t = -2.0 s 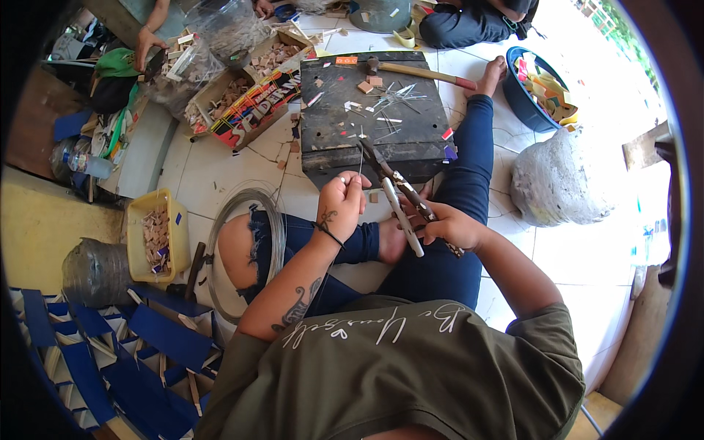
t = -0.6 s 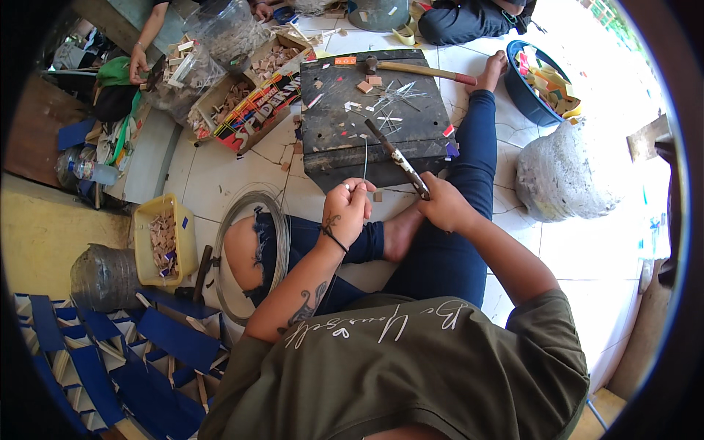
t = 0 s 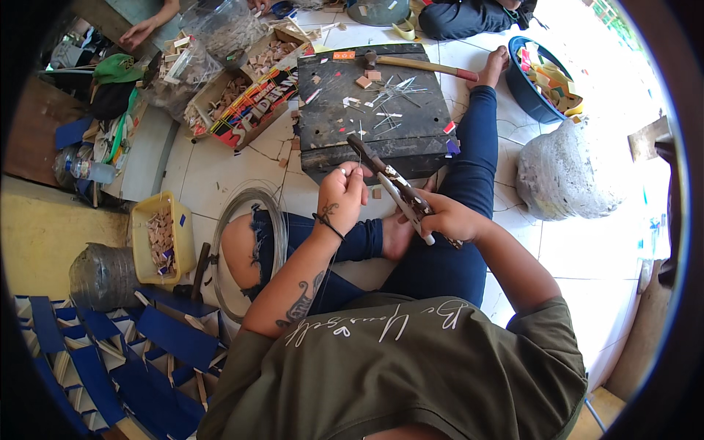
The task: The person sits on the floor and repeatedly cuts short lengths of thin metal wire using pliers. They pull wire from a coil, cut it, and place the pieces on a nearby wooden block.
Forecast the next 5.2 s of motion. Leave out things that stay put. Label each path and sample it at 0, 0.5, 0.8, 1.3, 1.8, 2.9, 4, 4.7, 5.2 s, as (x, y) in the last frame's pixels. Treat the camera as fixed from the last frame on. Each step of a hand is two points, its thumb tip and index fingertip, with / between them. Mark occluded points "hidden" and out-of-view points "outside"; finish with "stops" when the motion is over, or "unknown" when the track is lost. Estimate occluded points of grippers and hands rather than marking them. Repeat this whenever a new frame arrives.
long-handled metal pliers: (396, 186) (400, 171) (398, 167) (403, 169) (397, 189) (396, 158) (396, 173) (394, 157) (394, 188)
thin metal wire from a coil: (359, 167) (360, 189) (362, 187) (354, 177) (360, 175) (361, 178) (358, 186) (356, 174) (355, 168)
left hand: (359, 170)/(370, 178) (358, 191)/(369, 200) (363, 191)/(371, 201) (353, 180)/(364, 188) (361, 177)/(370, 188) (361, 181)/(371, 188) (358, 188)/(369, 199) (355, 175)/(366, 183) (355, 168)/(366, 178)
right hand: (423, 230)/(398, 201) (418, 214)/(409, 202) (418, 211)/(410, 198) (421, 214)/(402, 196) (425, 235)/(400, 215) (416, 199)/(418, 183) (414, 217)/(404, 201) (412, 203)/(412, 188) (425, 235)/(398, 209)

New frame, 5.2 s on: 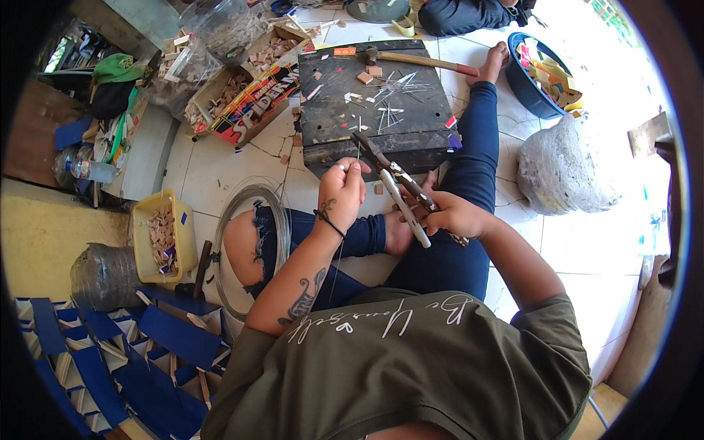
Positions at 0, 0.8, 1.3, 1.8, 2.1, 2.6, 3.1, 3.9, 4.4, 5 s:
long-handled metal pliers: (397, 183) (398, 163) (399, 166) (398, 185) (397, 174) (386, 158) (384, 145) (509, 207) (498, 199) hidden
thin metal wire from a coil: (357, 163) (365, 174) (359, 168) (366, 164) (367, 150) (355, 138) (357, 139) (324, 199) (275, 230) (272, 226)
left hand: (358, 163)/(368, 172) (363, 175)/(374, 184) (357, 169)/(368, 178) (364, 166)/(373, 179) (366, 151)/(374, 163) (355, 137)/(364, 147) (355, 134)/(364, 144) (325, 195)/(339, 199) (263, 209)/(276, 209) (260, 210)/(270, 206)
right hand: (428, 229)/(401, 203) (415, 207)/(410, 200) (421, 212)/(408, 197) (426, 229)/(405, 210) (420, 221)/(402, 213) (404, 201)/(401, 194) (407, 189)/(414, 170) (498, 234)/(515, 213) (497, 194)/(515, 182) (461, 104)/(462, 107)

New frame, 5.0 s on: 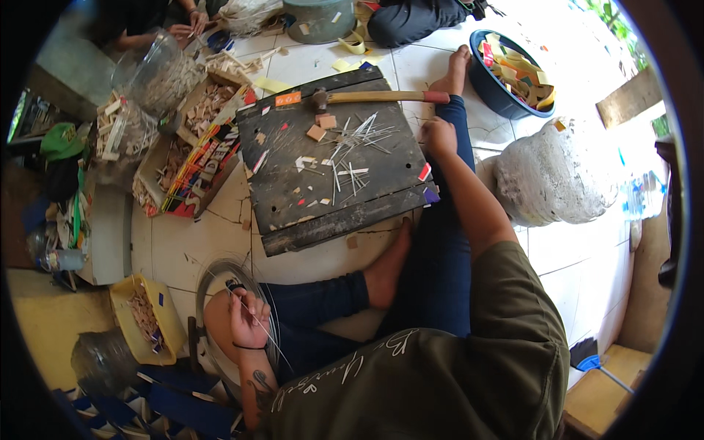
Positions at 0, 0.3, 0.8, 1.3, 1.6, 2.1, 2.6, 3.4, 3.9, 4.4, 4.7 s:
thin metal wire from a coil: (250, 311) (251, 308) (254, 306) (253, 304) (252, 302) (253, 300) (252, 301) (251, 300) (252, 298) (258, 302) (274, 294)
right hand: (427, 126)/(428, 128) (426, 136)/(423, 133) (354, 227)/(358, 186) (332, 236)/(335, 188) (345, 221)/(353, 175) (320, 232)/(323, 182) (336, 220)/(346, 173) (346, 190)/(361, 147) (360, 176)/(363, 155) (474, 268)/(498, 246) (476, 265)/(490, 253)

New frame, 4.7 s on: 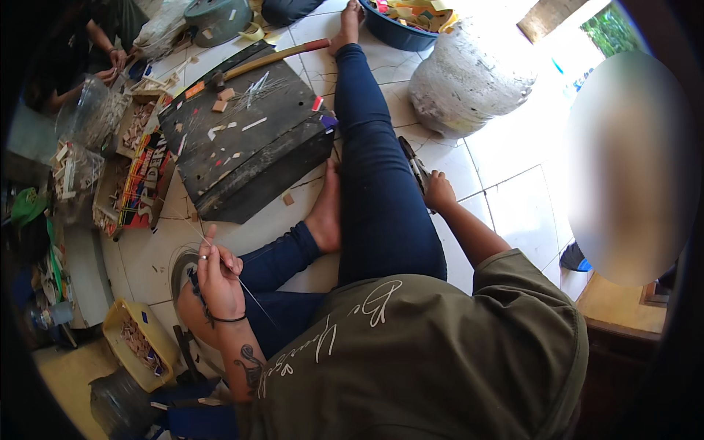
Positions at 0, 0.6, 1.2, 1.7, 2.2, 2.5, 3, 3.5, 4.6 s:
long-handled metal pliers: (416, 167) (411, 134) (320, 162) (295, 171) (286, 174) (284, 174) (290, 176) (285, 171) (283, 159)
thin metal wire from a coil: (218, 255) (257, 223) (251, 208) (261, 205) (260, 205) (261, 204) (261, 200) stops
left hand: (210, 247)/(217, 233) (252, 215)/(263, 208) (251, 212)/(266, 210) (260, 209)/(277, 209) (262, 208)/(277, 209) (263, 208)/(277, 208) (265, 204)/(278, 204) (262, 204)/(276, 203) (264, 200)/(278, 194)
right hand: (425, 192)/(436, 176) (406, 173)/(400, 148) (362, 213)/(328, 185) (349, 208)/(318, 192) (341, 209)/(307, 193) (340, 205)/(312, 194) (326, 212)/(305, 200) (325, 207)/(313, 209) (321, 189)/(318, 174)

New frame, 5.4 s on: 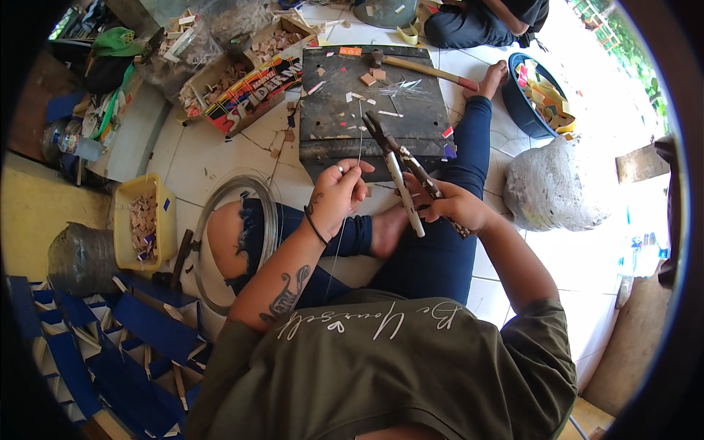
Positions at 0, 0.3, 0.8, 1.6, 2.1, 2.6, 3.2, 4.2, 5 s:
thin metal wire from a coil: (359, 165) (359, 166) (362, 166) (367, 188) (356, 171) (362, 169) (366, 186) (366, 170) (365, 183)
left hand: (359, 170)/(372, 172) (359, 171)/(373, 173) (361, 170)/(373, 176) (365, 192)/(375, 200) (354, 172)/(366, 183) (361, 172)/(371, 182) (364, 186)/(374, 187) (363, 173)/(374, 176) (364, 187)/(372, 193)
right hand: (433, 216)/(404, 178) (432, 214)/(407, 177) (426, 214)/(404, 195) (416, 202)/(412, 191) (431, 217)/(406, 187) (422, 219)/(402, 209) (416, 198)/(413, 192) (435, 223)/(406, 187) (415, 209)/(411, 200)

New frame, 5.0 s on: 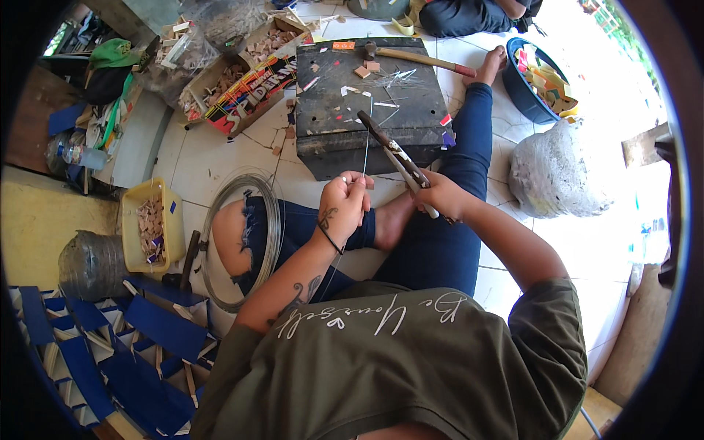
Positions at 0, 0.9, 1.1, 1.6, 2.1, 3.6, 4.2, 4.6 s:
long-handled metal pliers: (396, 154) (395, 172) (394, 172) (393, 171) (396, 166) (397, 153) (404, 152) (394, 168)
thin metal wire from a coil: (364, 175) (364, 159) (361, 159) (358, 159) (361, 159) (364, 172) (358, 157) (359, 157)
left hand: (363, 179)/(371, 185) (362, 161)/(372, 168) (361, 162)/(371, 169) (359, 163)/(369, 169) (361, 162)/(371, 170) (364, 175)/(370, 182) (357, 158)/(365, 163) (359, 159)/(367, 164)
right hand: (416, 200)/(413, 191) (430, 218)/(404, 194) (426, 220)/(405, 213) (433, 216)/(401, 189) (431, 212)/(408, 199) (414, 198)/(411, 186) (435, 201)/(407, 167) (430, 217)/(400, 184)

